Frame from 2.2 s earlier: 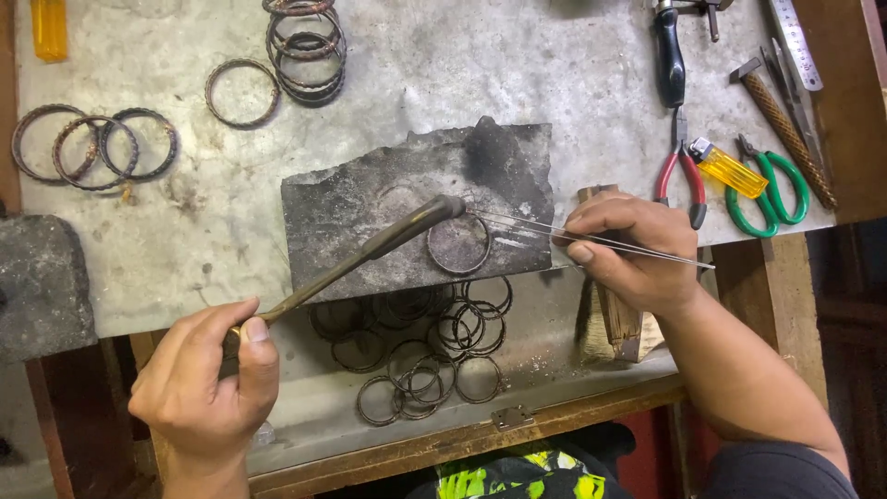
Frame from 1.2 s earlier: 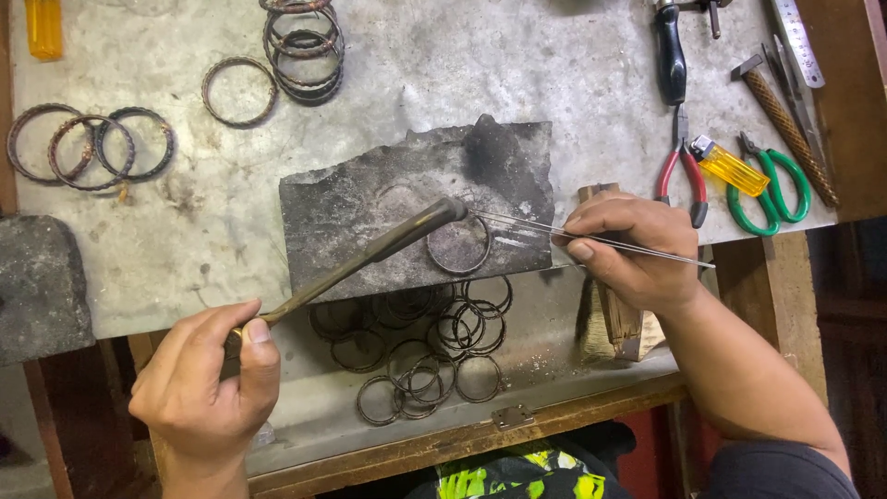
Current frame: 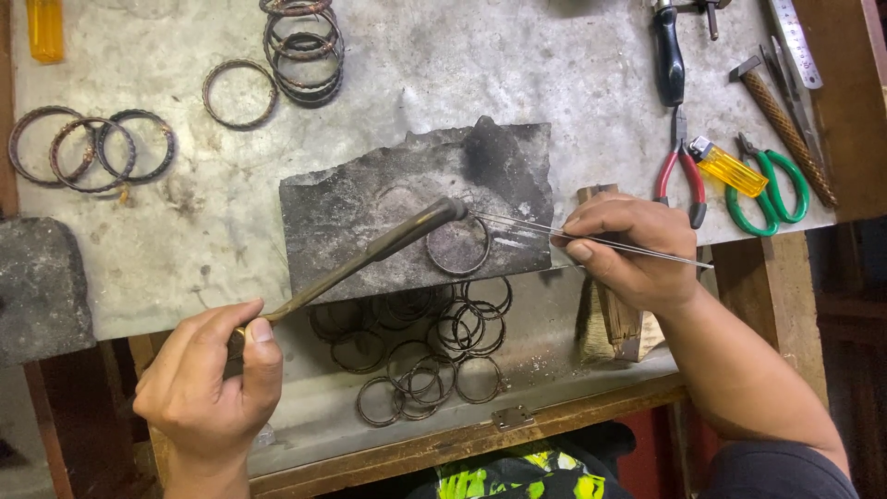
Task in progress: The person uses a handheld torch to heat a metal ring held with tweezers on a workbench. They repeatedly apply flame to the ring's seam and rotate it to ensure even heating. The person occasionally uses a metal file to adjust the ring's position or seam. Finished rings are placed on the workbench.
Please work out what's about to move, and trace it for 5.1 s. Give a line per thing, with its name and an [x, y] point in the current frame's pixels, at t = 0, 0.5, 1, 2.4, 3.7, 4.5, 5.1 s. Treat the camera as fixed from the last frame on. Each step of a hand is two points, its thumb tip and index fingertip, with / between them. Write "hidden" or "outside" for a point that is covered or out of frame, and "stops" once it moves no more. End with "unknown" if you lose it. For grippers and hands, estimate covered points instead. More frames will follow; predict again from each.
handheld brass gas torch: [353, 263] [353, 264] [353, 265] [307, 259] [346, 283] [345, 277] [352, 278]
long metal tweezers: [596, 240] [597, 241] [596, 240] [656, 254] [592, 258] [591, 252] [600, 236]
dark metal ring: [457, 243] [457, 243] [457, 243] [494, 167] [464, 214] [468, 208] [493, 216]
left hand: [255, 320]/[255, 308] [256, 322]/[255, 310] [254, 322]/[255, 310] [212, 326]/[220, 312] [248, 332]/[252, 320] [246, 327]/[249, 316] [258, 327]/[255, 312]
right hand: [570, 246]/[572, 231] [571, 246]/[573, 231] [570, 246]/[572, 231] [611, 233]/[620, 216] [573, 262]/[578, 253] [576, 258]/[578, 241] [593, 237]/[586, 231]

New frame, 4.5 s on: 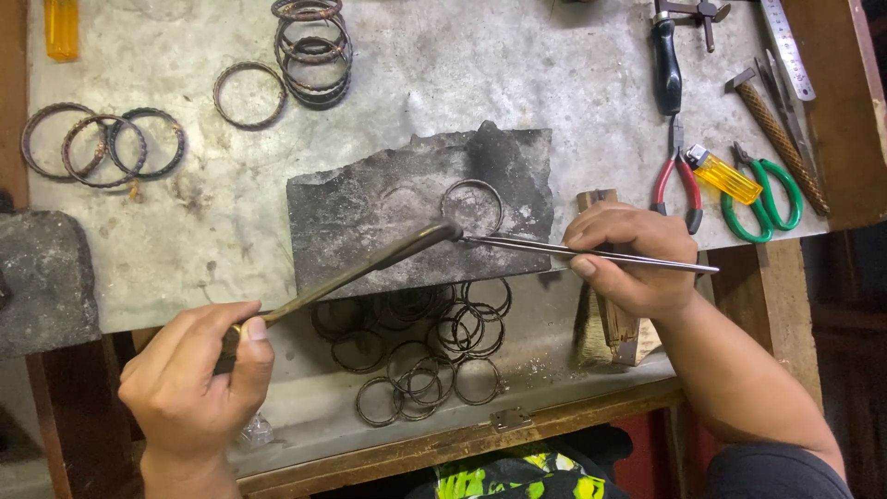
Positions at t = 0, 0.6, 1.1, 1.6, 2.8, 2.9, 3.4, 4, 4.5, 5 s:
handheld brass gas torch: [349, 274] [357, 275] [356, 277] [365, 272] [373, 276] [374, 276] [374, 275] [355, 288] stops
long metal tweezers: [590, 254] [600, 238] [603, 225] [601, 225] [598, 241] [600, 234] [597, 238] [606, 279] [614, 264] [624, 255]
dark metal ring: [471, 209] [496, 217] [498, 228] [497, 233] [499, 236] [499, 235] [497, 230] [496, 227] [507, 214] [507, 228]
left hand: [253, 320]/[254, 310] [264, 321]/[261, 307] [258, 325]/[255, 308] [269, 319]/[268, 305] [279, 320]/[277, 306] [279, 320]/[276, 306] [277, 319]/[275, 308] [244, 333]/[251, 319] stops
right hand: [576, 259]/[578, 243] [592, 239]/[585, 233] [590, 224]/[582, 219] [589, 222]/[583, 219] [583, 252]/[573, 241] [583, 239]/[574, 226] [581, 246]/[573, 235] [575, 287]/[576, 263] [587, 269]/[593, 253] [601, 260]/[604, 247]

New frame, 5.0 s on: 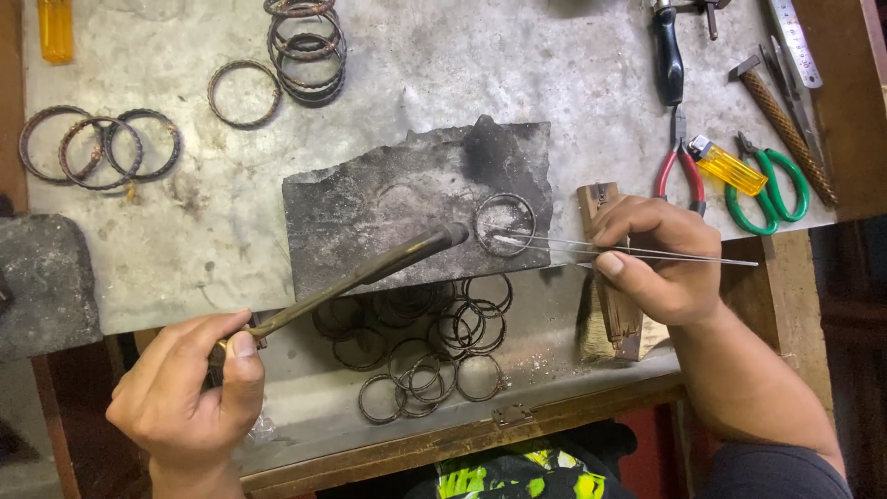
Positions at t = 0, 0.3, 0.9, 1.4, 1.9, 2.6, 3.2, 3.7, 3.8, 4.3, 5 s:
long metal tweezers: [624, 251] [625, 257] [618, 263] [610, 271] stops
dark metal ring: [504, 225] [504, 223] [487, 213] stops
left hand: [237, 332]/[242, 318] [233, 334]/[241, 319] [245, 332]/[249, 318] [248, 331]/[254, 317] [249, 329]/[255, 318] [246, 335]/[251, 318] [242, 335]/[246, 316] [248, 332]/[252, 318] [246, 330]/[251, 316] [253, 330]/[257, 316] [257, 329]/[260, 316]
right hand: [600, 256]/[603, 243] [603, 259]/[603, 243] [590, 267]/[594, 250] [585, 269]/[593, 257] [582, 268]/[589, 259] [581, 270]/[587, 261] stops

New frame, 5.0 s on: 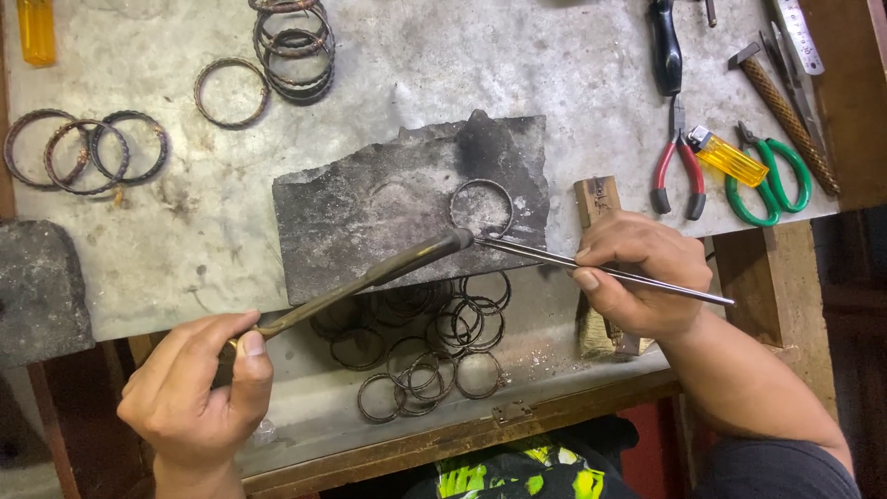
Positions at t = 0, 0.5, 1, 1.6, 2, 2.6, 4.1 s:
handheld brass gas torch: [353, 286] [353, 285] [354, 284] [353, 283] [353, 282] [353, 284] [299, 265]
long metal tweezers: [606, 272] [606, 271] [606, 271] [605, 271] [605, 271] [605, 270] [622, 230]
left hand: [248, 334]/[252, 320] [248, 334]/[253, 319] [247, 331]/[254, 319] [247, 330]/[254, 318] [250, 332]/[254, 318] [247, 333]/[252, 318] [195, 335]/[207, 317]
right hand: [576, 268]/[580, 261] [576, 268]/[580, 261] [577, 269]/[580, 262] [576, 268]/[580, 261] [575, 268]/[578, 261] [576, 268]/[580, 261] [598, 222]/[603, 214]

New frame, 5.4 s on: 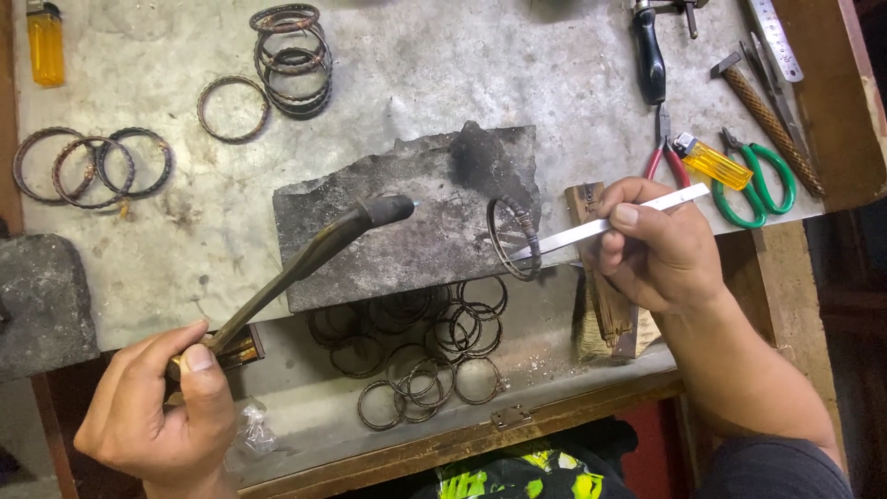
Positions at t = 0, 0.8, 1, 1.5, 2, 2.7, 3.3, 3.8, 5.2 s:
handheld brass gas torch: [291, 273] [300, 275] [295, 276] [316, 288] [311, 284] [245, 267] [91, 215] [99, 221] [287, 270]
long metal tweezers: [610, 223] [611, 261] [604, 283] [566, 284] [542, 304] [629, 313] [416, 26] [336, 30] [569, 155]
dark metal ring: [513, 238] [462, 221] [462, 221] [462, 221] [459, 218] hidden hidden hidden hidden
dark metal ring: [284, 18] [284, 18] [284, 18] [284, 18] [284, 18] [284, 18] [284, 18] [299, 52] [404, 246]
pile of twisted metal rings: [294, 69] [294, 69] [294, 69] [294, 69] [294, 69] [294, 69] [294, 69] [301, 95] [330, 115]
left hand: [189, 348]/[201, 327] [205, 342]/[211, 326] [198, 338]/[207, 325] [214, 339]/[224, 327] [210, 337]/[221, 328] [157, 346]/[172, 329] [66, 357]/[82, 333] [63, 356]/[85, 334] [188, 339]/[204, 329]
right hand: [611, 214]/[610, 212] [574, 263]/[586, 237] [570, 289]/[577, 262] [548, 295]/[551, 272] [528, 311]/[532, 295] [590, 320]/[584, 313] [463, 13]/[476, 31] [384, 18]/[406, 38] [528, 151]/[528, 160]

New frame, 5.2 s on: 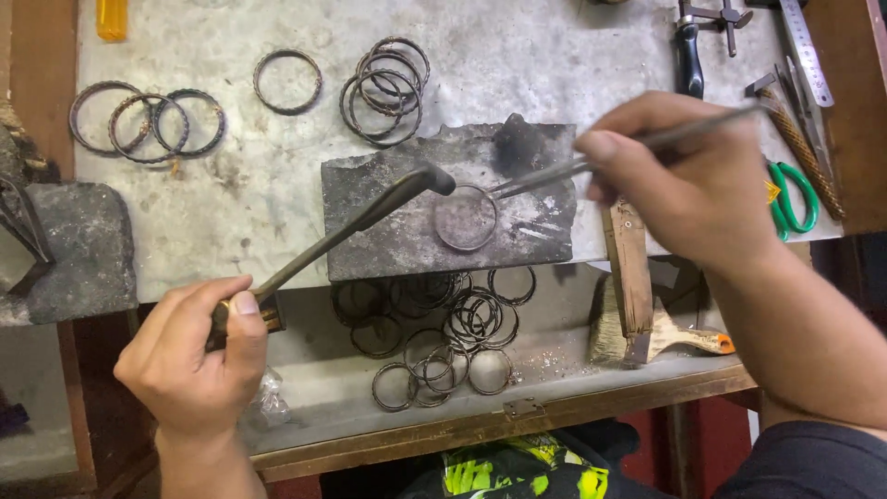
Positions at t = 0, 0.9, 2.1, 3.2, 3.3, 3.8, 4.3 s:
handheld brass gas torch: [333, 238] [316, 229] [361, 243] [371, 230] [365, 229] stops
long metal tweezers: [626, 147] [629, 222] [613, 241] [625, 200] [625, 200] [638, 145] [636, 142]
dark metal ring: [466, 218] [487, 227] stops
left hand: [238, 293]/[249, 287] [228, 293]/[232, 280] [263, 295]/[263, 283] [280, 269]/[276, 257] [274, 266]/[271, 256] [270, 266]/[268, 253] [265, 267]/[264, 256]
right hand: [588, 140]/[583, 149] [614, 222]/[620, 213] [596, 247]/[602, 224] [618, 199]/[619, 191] [618, 200]/[618, 191] [594, 154]/[597, 151] [591, 153]/[593, 157]

